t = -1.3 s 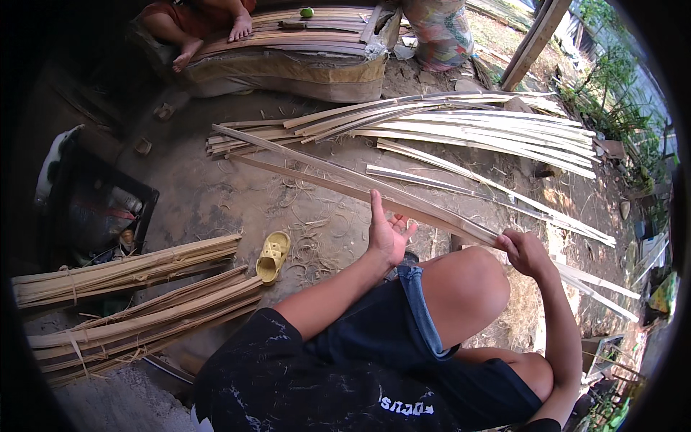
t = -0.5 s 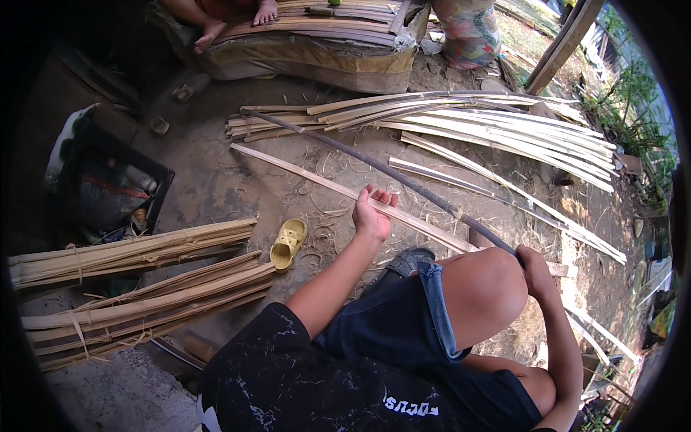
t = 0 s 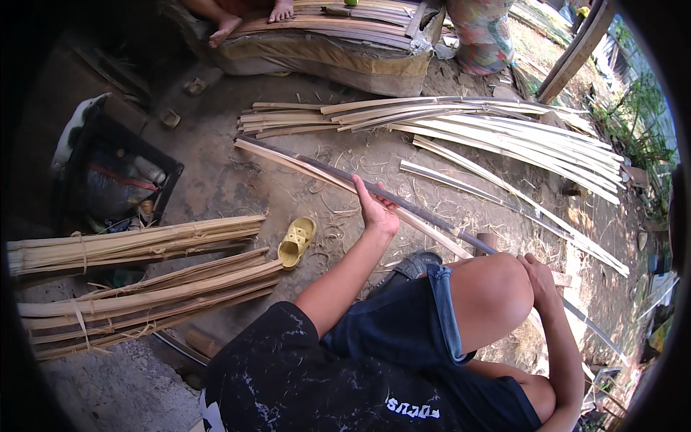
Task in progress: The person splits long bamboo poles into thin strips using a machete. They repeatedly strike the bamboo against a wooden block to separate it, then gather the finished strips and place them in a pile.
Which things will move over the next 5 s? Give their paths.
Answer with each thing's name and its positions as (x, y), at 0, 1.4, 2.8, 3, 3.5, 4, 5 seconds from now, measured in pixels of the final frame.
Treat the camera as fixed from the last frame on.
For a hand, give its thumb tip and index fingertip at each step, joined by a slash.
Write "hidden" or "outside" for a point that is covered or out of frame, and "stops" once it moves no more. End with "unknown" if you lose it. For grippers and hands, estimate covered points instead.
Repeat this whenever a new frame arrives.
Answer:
long split bamboo strip with dark skin: (464, 237) (539, 266) (491, 215) (493, 208) (511, 220) (513, 221) (480, 240)
small thin bamboo sliver: hidden (457, 254) (457, 254) (457, 254) (452, 233) (447, 214) (468, 245)
left hand: (351, 181)/(376, 190) (411, 206)/(407, 196) (504, 216)/(493, 220) (506, 213)/(494, 216) (520, 225)/(504, 230) (521, 224)/(506, 228) (499, 243)/(488, 235)
right hand: (510, 274)/(519, 270) (572, 279)/(572, 282) (496, 294)/(494, 292) (448, 269)/(448, 268) (434, 219)/(433, 216) (446, 217)/(446, 216) (489, 250)/(487, 245)

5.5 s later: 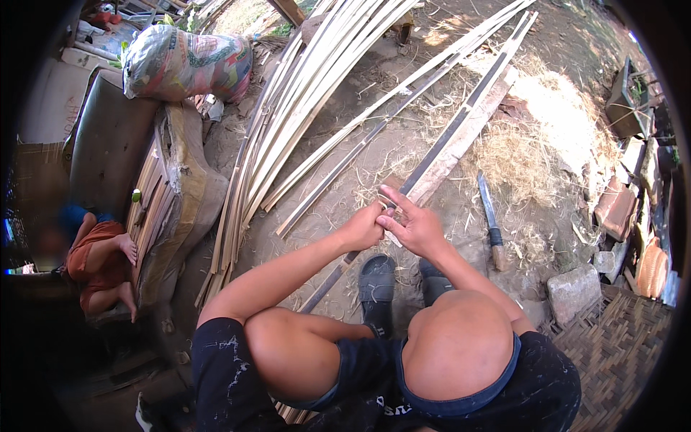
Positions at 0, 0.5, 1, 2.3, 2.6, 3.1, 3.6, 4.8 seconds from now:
long split bamboo strip with dark skin: (391, 203) (391, 217) (396, 208) (398, 205) (398, 206) (396, 212) (416, 198) (425, 203)
small thin bamboo sliver: (392, 234) (399, 228) (405, 226) (400, 222) (412, 209) (403, 208) (409, 209) (419, 222)
left hand: (390, 213)/(394, 215) (396, 208)/(394, 222) (400, 209)/(398, 218) (401, 207)/(403, 215) (401, 204)/(406, 212) (397, 207)/(402, 214) (444, 176)/(435, 161) (443, 181)/(434, 180)
right hand: (387, 219)/(395, 199) (411, 216)/(403, 215) (409, 232)/(414, 233) (399, 224)/(400, 226) (414, 214)/(416, 215) (403, 216)/(400, 222) (414, 215)/(410, 208) (431, 216)/(434, 214)

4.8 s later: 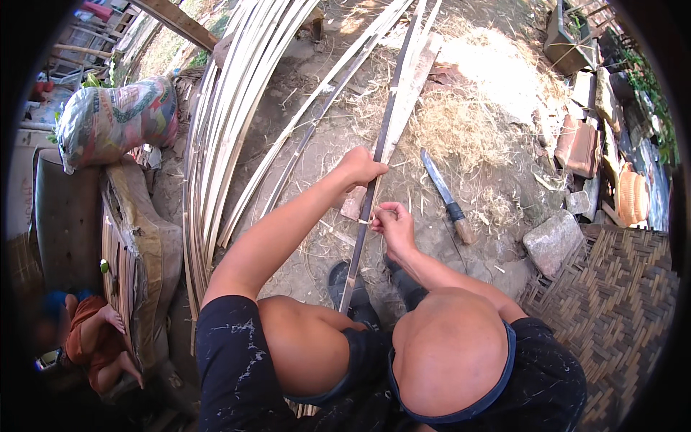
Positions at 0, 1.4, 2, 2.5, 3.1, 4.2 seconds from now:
long split bamboo strip with dark skin: (369, 197) (367, 201) (363, 203) (364, 206) (364, 206) (347, 206)
small thin bamboo sliver: (364, 221) (359, 226) (357, 222) (358, 229) (356, 230) (338, 246)
left hand: (382, 170)/(372, 171) (384, 172)/(375, 171) (381, 178)/(365, 175) (381, 178)/(367, 174) (385, 179)/(368, 177) (329, 232)/(332, 234)
right hand: (377, 209)/(380, 205) (370, 218)/(372, 207) (364, 220)/(367, 215) (369, 224)/(367, 222) (367, 222)/(366, 209) (332, 198)/(336, 195)

